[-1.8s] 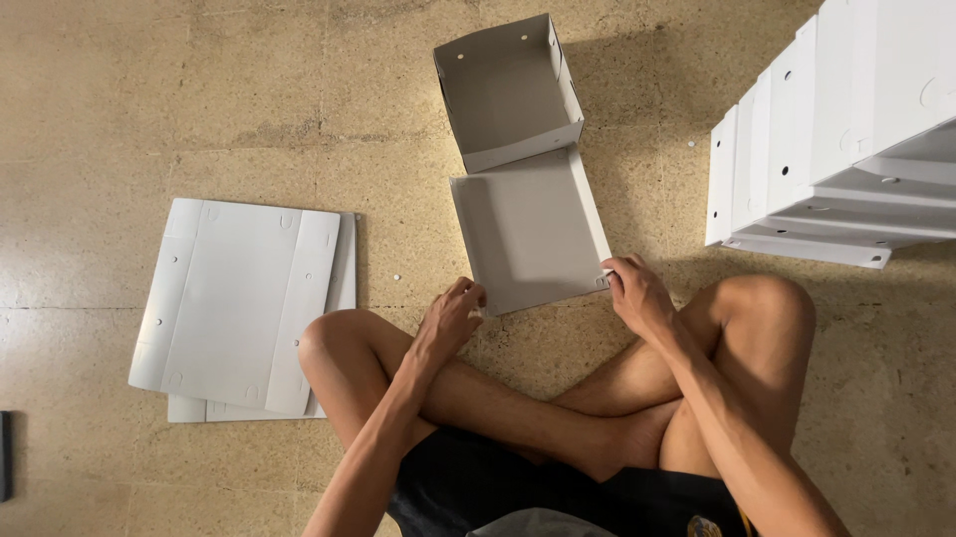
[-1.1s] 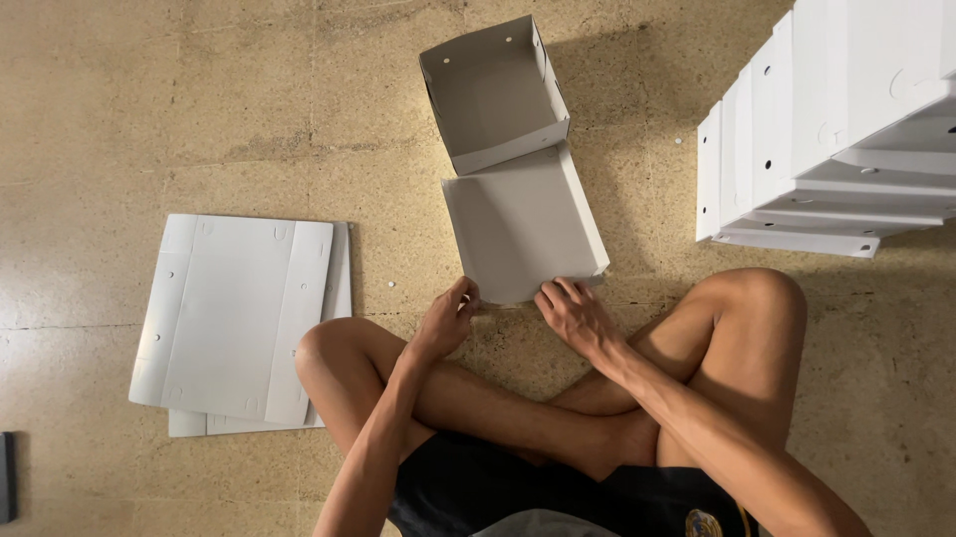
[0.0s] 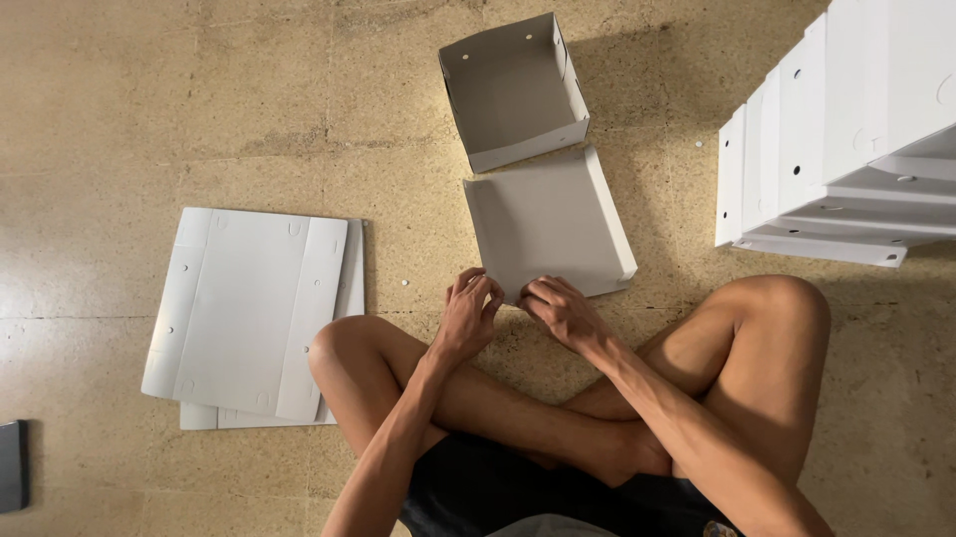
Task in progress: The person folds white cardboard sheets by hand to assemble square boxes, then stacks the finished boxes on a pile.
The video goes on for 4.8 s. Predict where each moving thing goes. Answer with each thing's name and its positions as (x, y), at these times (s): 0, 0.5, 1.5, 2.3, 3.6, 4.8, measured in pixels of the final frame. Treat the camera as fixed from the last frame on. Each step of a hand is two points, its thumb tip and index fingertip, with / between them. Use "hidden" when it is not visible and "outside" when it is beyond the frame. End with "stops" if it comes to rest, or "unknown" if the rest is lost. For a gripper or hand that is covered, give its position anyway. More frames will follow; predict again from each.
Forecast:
shallow white cardboard box lid: (548, 227) (548, 228) (542, 231) (551, 237) (528, 224) (531, 227)
left hand: (500, 301)/(499, 301) (500, 308)/(494, 307) (508, 300)/(504, 304) (573, 322)/(574, 323) (559, 312)/(560, 306) (559, 310)/(563, 307)
right hand: (526, 301)/(530, 307) (528, 303)/(528, 305) (517, 317)/(518, 320) (577, 322)/(580, 319) (563, 307)/(570, 301) (565, 306)/(565, 302)

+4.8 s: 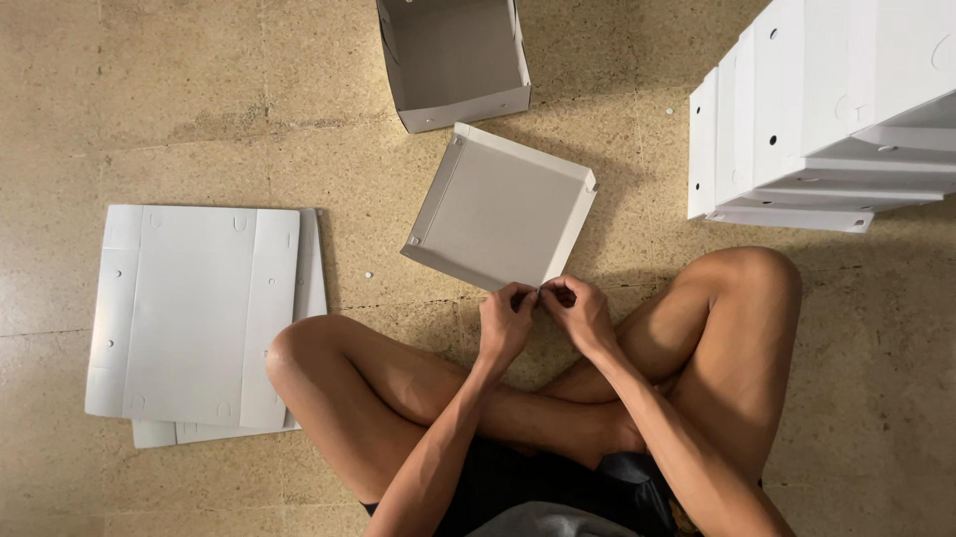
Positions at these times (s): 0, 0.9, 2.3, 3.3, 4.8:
shallow white cardboard box lid: (500, 210) (494, 206) (481, 214) (471, 223) (456, 219)
left hand: (533, 296)/(538, 292) (521, 288)/(522, 293) (522, 290)/(526, 290) (527, 287)/(527, 286) (529, 284)/(525, 277)

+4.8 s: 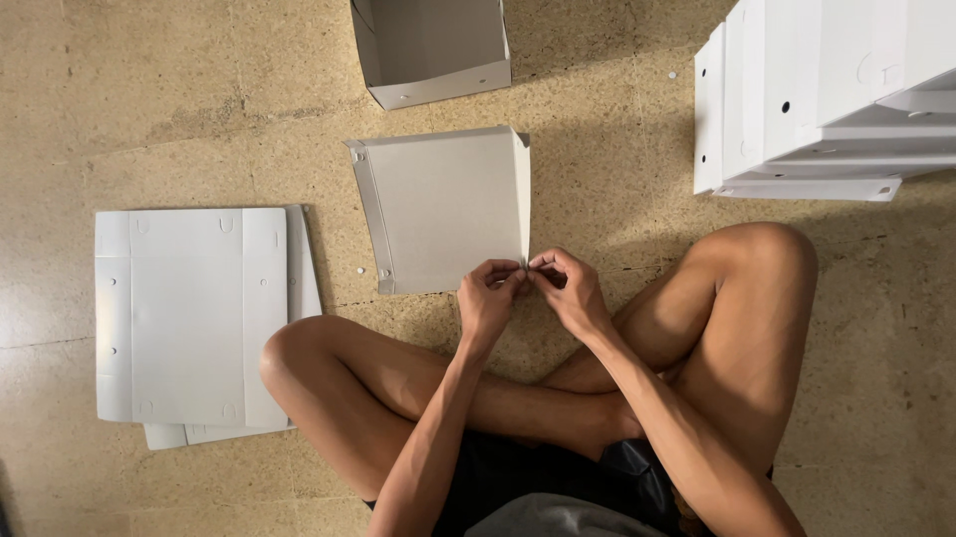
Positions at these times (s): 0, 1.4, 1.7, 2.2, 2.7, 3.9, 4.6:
shallow white cardboard box lid: (444, 210) (453, 211) (446, 221) (443, 227) (446, 228) (442, 230) (456, 251)
left hand: (524, 275)/(520, 267) (516, 275)/(517, 268) (517, 272)/(521, 268) (518, 268)/(514, 266) (518, 255)/(513, 257) (514, 254)/(512, 253) (556, 240)/(538, 230)
right hand: (527, 274)/(530, 265) (512, 286)/(519, 282) (516, 278)/(520, 282) (530, 273)/(531, 278) (530, 269)/(529, 274) (509, 252)/(523, 248) (554, 215)/(559, 210)

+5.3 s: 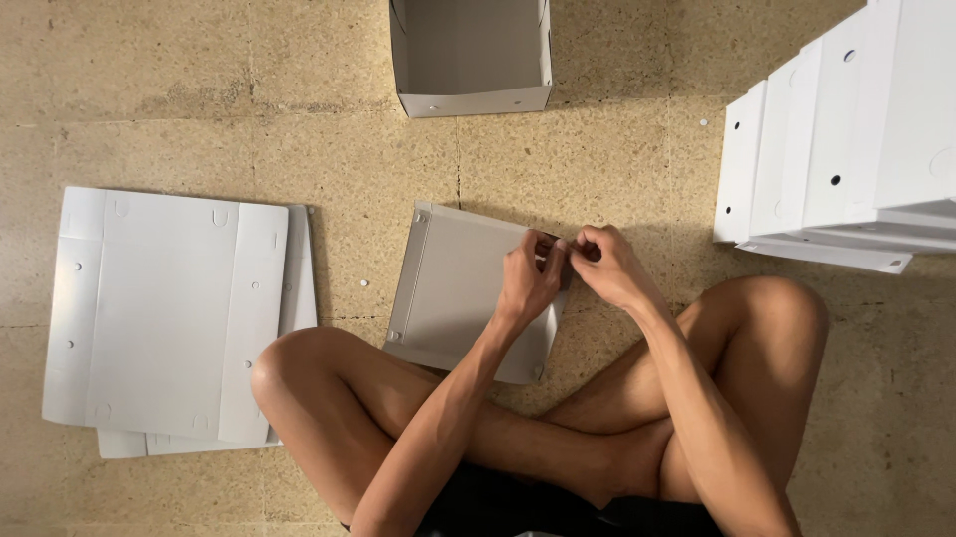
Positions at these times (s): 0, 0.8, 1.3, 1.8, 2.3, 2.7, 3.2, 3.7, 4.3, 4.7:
shallow white cardboard box lid: (478, 291) (473, 296) (472, 296) (472, 297) (467, 297) (463, 299) (461, 300) (456, 303) (449, 301) (495, 294)
left hand: (563, 243)/(555, 247) (563, 248)/(555, 250) (549, 250)/(551, 245) (545, 250)/(546, 244) (544, 252)/(544, 245) (540, 257)/(541, 251) (538, 256)/(538, 249) (527, 263)/(537, 253) (512, 263)/(530, 252) (469, 246)/(470, 231)
right hand: (565, 257)/(573, 263) (571, 257)/(569, 252) (562, 251)/(558, 250) (555, 248)/(555, 247) (552, 256)/(557, 255) (549, 259)/(550, 256) (543, 258)/(544, 249) (550, 271)/(538, 247) (527, 254)/(525, 259) (580, 255)/(580, 260)

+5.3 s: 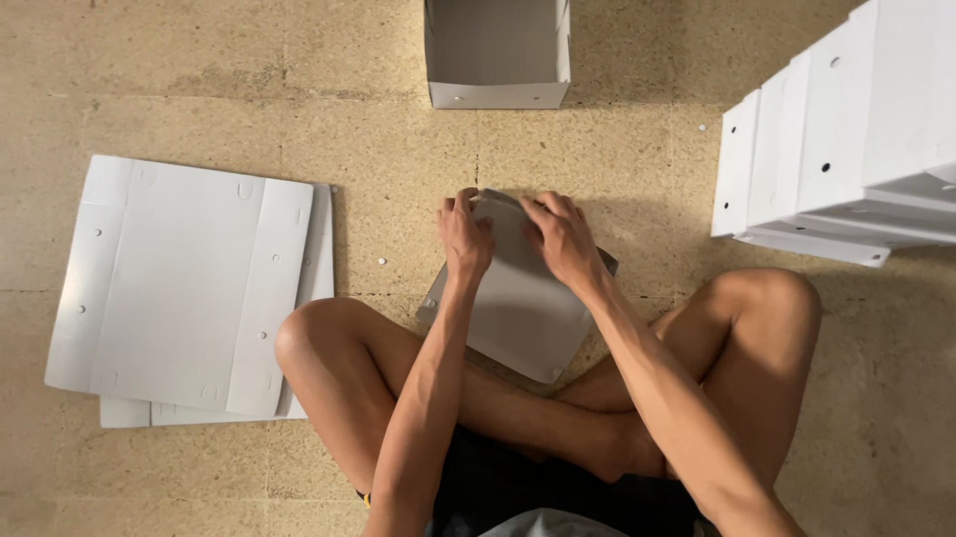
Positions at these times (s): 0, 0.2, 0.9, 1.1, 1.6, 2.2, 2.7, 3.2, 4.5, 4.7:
shallow white cardboard box lid: (518, 286) (517, 290) (524, 289) (525, 288) (520, 290) (503, 280) (489, 250) (487, 238) (463, 220) (461, 219)
left hand: (488, 222)/(474, 194) (490, 216)/(482, 203) (496, 203)/(495, 211) (498, 203)/(496, 211) (505, 204)/(508, 205) (555, 206)/(562, 208) (573, 257)/(561, 252) (553, 296)/(546, 285) (526, 282)/(526, 279) (521, 280)/(521, 279)
right hand: (525, 227)/(521, 203) (518, 222)/(510, 206) (516, 191)/(519, 189) (512, 190)/(511, 187) (524, 211)/(514, 204) (576, 219)/(575, 203) (577, 257)/(587, 261) (551, 290)/(558, 284) (535, 278)/(536, 282) (532, 277)/(530, 284)

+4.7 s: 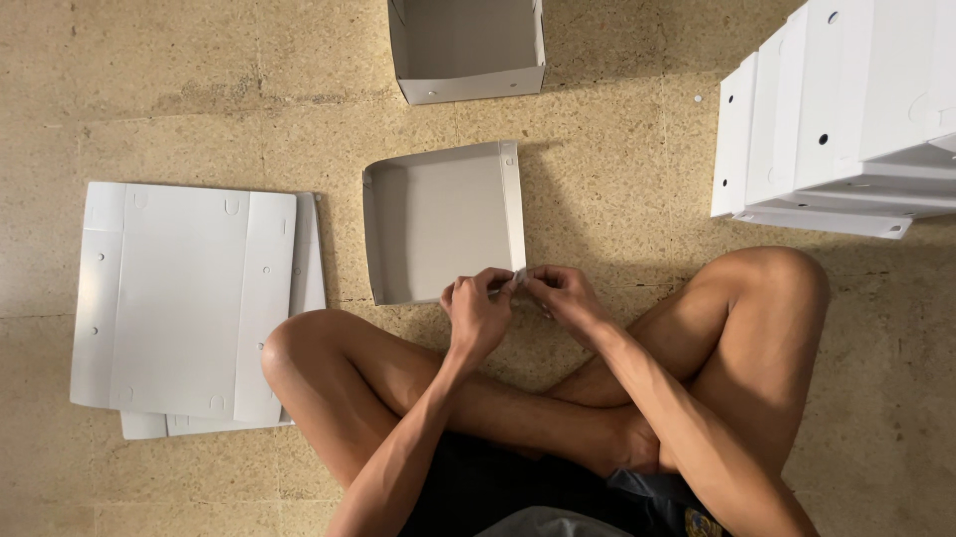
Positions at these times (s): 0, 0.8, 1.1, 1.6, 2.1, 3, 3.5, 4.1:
shallow white cardboard box lid: (445, 224) (435, 220) stops
right hand: (520, 279)/(519, 286) (516, 265)/(512, 272) (516, 267)/(514, 271) (507, 269)/(507, 273) (508, 268)/(508, 275) (503, 267)/(504, 274) (503, 270)/(503, 273) (507, 274)/(511, 271)

